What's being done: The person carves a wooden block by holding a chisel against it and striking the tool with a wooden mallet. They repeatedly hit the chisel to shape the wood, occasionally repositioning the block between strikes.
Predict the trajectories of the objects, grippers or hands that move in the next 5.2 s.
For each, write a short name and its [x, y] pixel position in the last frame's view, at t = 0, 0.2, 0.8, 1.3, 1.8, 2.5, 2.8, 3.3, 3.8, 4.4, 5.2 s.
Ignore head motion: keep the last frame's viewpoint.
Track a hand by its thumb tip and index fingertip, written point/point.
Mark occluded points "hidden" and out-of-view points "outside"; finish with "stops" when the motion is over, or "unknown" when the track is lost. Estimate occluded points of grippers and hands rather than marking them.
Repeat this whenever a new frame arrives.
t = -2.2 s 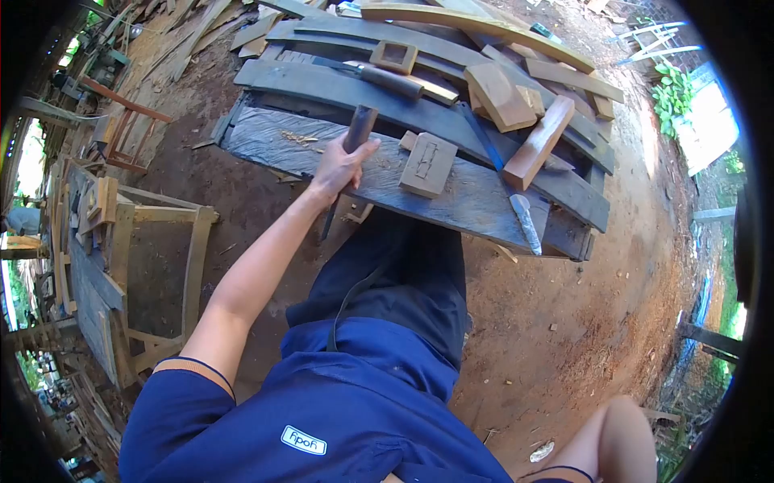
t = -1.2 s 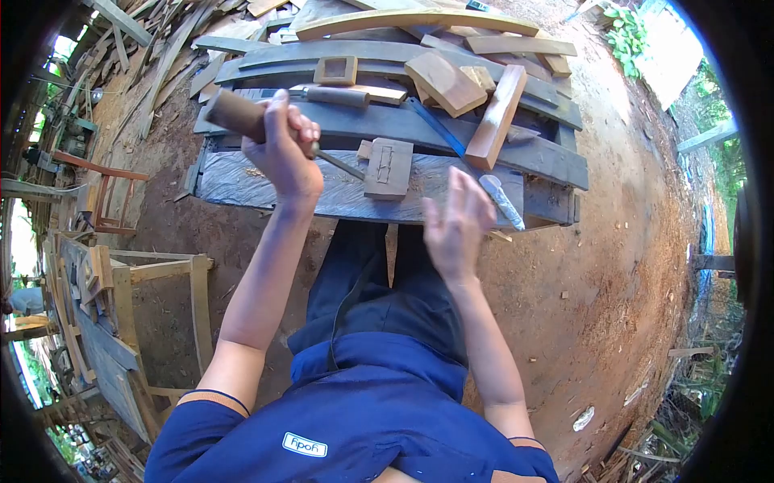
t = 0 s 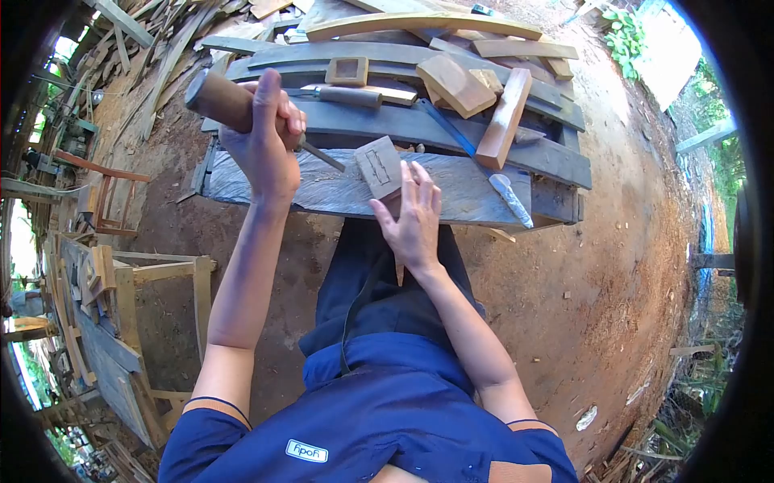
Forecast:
wooden-handled chisel: [260, 115] [282, 124] [286, 157] [297, 173] [291, 162] [286, 162] [295, 156] [296, 160] [300, 162] [302, 162] [295, 162]
long reddish wooden bar mallet: [504, 117] [504, 117] [504, 117] [504, 117] [504, 117] [510, 106] [523, 150] [491, 194] [503, 201] [487, 199] [464, 198]
long blade with white wrapped handle: [481, 162] [481, 162] [477, 161] [470, 170] [549, 142] [544, 137] stops
left hand: [275, 81]/[271, 99] [289, 85]/[290, 103] [244, 145]/[275, 139] [309, 162]/[306, 152] [315, 148]/[305, 143] [308, 156]/[302, 142] [315, 150]/[308, 138] [312, 149]/[306, 141] [321, 153]/[312, 142] [321, 153]/[317, 143] [316, 152]/[309, 143]
right hand: [379, 203]/[408, 165] [452, 207]/[478, 177] [497, 203]/[515, 185] [490, 214]/[501, 199] [546, 176]/[559, 167] [489, 133]/[522, 110] [541, 183]/[519, 155] [495, 223]/[474, 216] [478, 236]/[492, 224] [453, 240]/[497, 215] [506, 171]/[498, 156]

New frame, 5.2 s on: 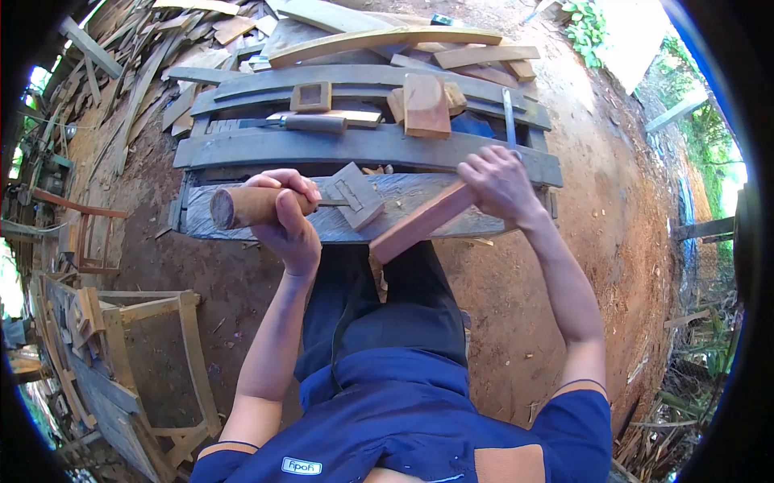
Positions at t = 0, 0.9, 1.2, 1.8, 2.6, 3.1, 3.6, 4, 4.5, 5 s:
wooden-handled chisel: [266, 205] [277, 197] [275, 187] [253, 184] [317, 148] [265, 163] [201, 236] [242, 268] [237, 250] [243, 232]
long reddish wooden bar mallet: [435, 215] [477, 217] [467, 222] [456, 226] [311, 91] [306, 145] [411, 170] [434, 184] [431, 187] [430, 195]
wide grey weathered plank: [341, 211] [341, 211] [341, 211] [341, 211] [341, 211] [341, 211] [341, 211] [321, 207] [321, 207] [332, 204]
left hand: [284, 195]/[278, 184] [304, 185]/[292, 175] [316, 159]/[297, 160] [271, 149]/[265, 156] [348, 140]/[334, 134] [297, 141]/[285, 143] [197, 206]/[192, 212] [260, 257]/[266, 230] [258, 239]/[260, 221] [260, 233]/[253, 210]
right hand: [475, 183]/[465, 169] [476, 260]/[497, 236] [466, 261]/[477, 245] [460, 262]/[472, 243] [417, 189]/[409, 87] [393, 212]/[378, 136] [416, 234]/[437, 198] [438, 240]/[455, 202] [439, 239]/[454, 204] [438, 241]/[454, 211]

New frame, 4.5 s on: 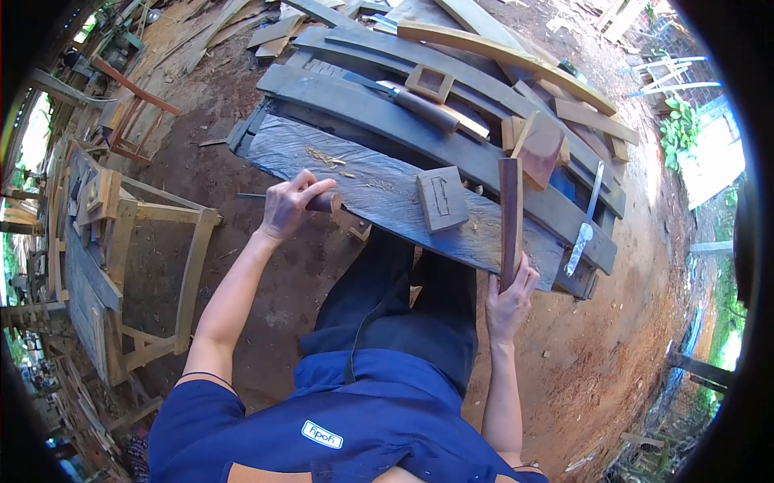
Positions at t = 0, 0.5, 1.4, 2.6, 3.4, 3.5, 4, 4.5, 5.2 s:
wooden-handled chisel: [296, 200] [311, 185] [294, 116] [381, 131] [486, 132] [480, 142] [404, 124] [339, 155] [371, 145]
long reddish wooden bar mallet: [510, 226] [506, 232] [512, 230] [516, 228] [705, 192] [539, 145] [555, 182] [486, 234] [486, 234]
wide grey weathered plank: [403, 197] [415, 200] [428, 205] stops
left hand: [322, 199]/[335, 183] [326, 193]/[331, 168] [350, 133]/[332, 130] [401, 87]/[389, 104] [517, 127]/[494, 122] [517, 133]/[494, 125] [453, 112]/[434, 119] [316, 115]/[324, 135] [369, 101]/[366, 121]
right hand: [495, 277]/[524, 253] [493, 278]/[522, 259] [499, 276]/[526, 260] [501, 275]/[526, 261] [637, 264]/[668, 216] [589, 272]/[627, 208] [533, 259]/[558, 210] [478, 263]/[492, 242] [476, 263]/[492, 243]

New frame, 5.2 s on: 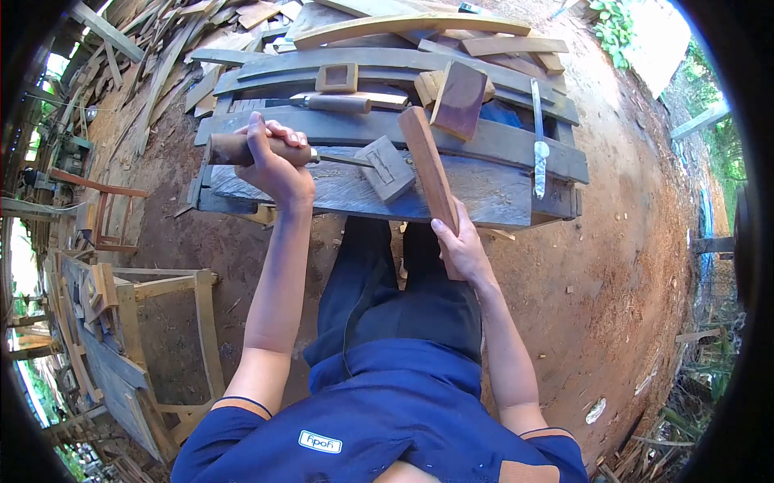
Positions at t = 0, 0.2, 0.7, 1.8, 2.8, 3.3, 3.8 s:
wooden-handled chisel: [276, 151] [275, 148] [358, 104] [277, 157] [384, 114] [272, 165] [286, 160]
long reddish wooden bar mallet: [435, 190] [434, 188] [466, 35] [427, 181] outside [470, 163] [464, 196]
left hand: [258, 116]/[265, 134] [271, 109]/[272, 123] [389, 85]/[371, 88] [254, 123]/[259, 137] [410, 109]/[388, 96] [241, 135]/[253, 149] [252, 127]/[274, 144]
right hand: [434, 220]/[447, 196] [434, 221]/[446, 196] [493, 143]/[510, 46] [438, 216]/[448, 187] [513, 189]/[520, 63] [481, 202]/[486, 162] [470, 231]/[479, 201]

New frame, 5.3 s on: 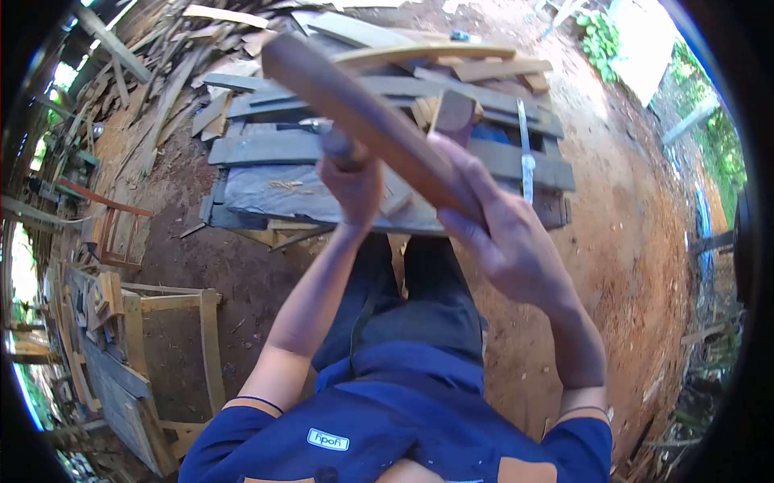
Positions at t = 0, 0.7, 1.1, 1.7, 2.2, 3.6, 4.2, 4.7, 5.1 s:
wooden-handled chisel: [343, 147] [301, 176] [306, 154] [365, 153] [286, 175] [310, 159] [304, 163] [309, 158] [308, 158]
long reddish wooden bar mallet: [381, 130] [465, 213] [449, 192] [403, 140] [471, 199] [467, 161] [461, 208] [458, 210] [452, 207]
left hand: [370, 133]/[353, 136] [289, 143]/[296, 161] [332, 126]/[327, 141] [389, 136]/[370, 130] [269, 143]/[269, 155] [329, 133]/[320, 144] [309, 131]/[299, 141] [320, 131]/[311, 138] [320, 130]/[312, 140]
right hand: [453, 212]/[448, 143] [474, 243]/[477, 220] [467, 227]/[471, 191] [477, 228]/[480, 149] [479, 238]/[487, 201] [487, 228]/[493, 171] [471, 247]/[473, 217] [467, 246]/[470, 218] [464, 243]/[466, 213]

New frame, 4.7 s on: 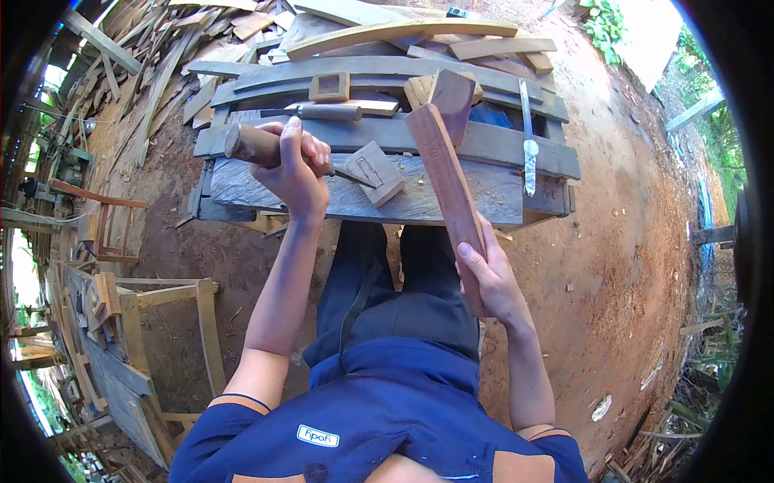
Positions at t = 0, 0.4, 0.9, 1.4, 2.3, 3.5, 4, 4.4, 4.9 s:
wooden-handled chisel: [285, 152] [284, 153] [329, 146] [292, 154] [293, 97] [329, 78] [344, 81] [353, 79] [376, 75]
long reddish wooden bar mallet: [453, 203] [447, 200] [482, 60] [346, 149] [433, 175] [435, 174] [435, 173] [435, 173] [488, 94]
left hand: [295, 122]/[287, 130] [295, 121]/[288, 132] [356, 124]/[346, 134] [325, 124]/[313, 134] [274, 61]/[257, 64] [354, 55]/[347, 64] [371, 67]/[366, 77] [385, 71]/[379, 77] [402, 72]/[389, 66]
right hand: [463, 244]/[467, 211] [460, 241]/[463, 206] [508, 188]/[518, 108] [431, 234]/[424, 142] [449, 209]/[456, 180] [447, 211]/[457, 182] [447, 210]/[457, 182] [447, 209]/[457, 182] [499, 143]/[499, 116]

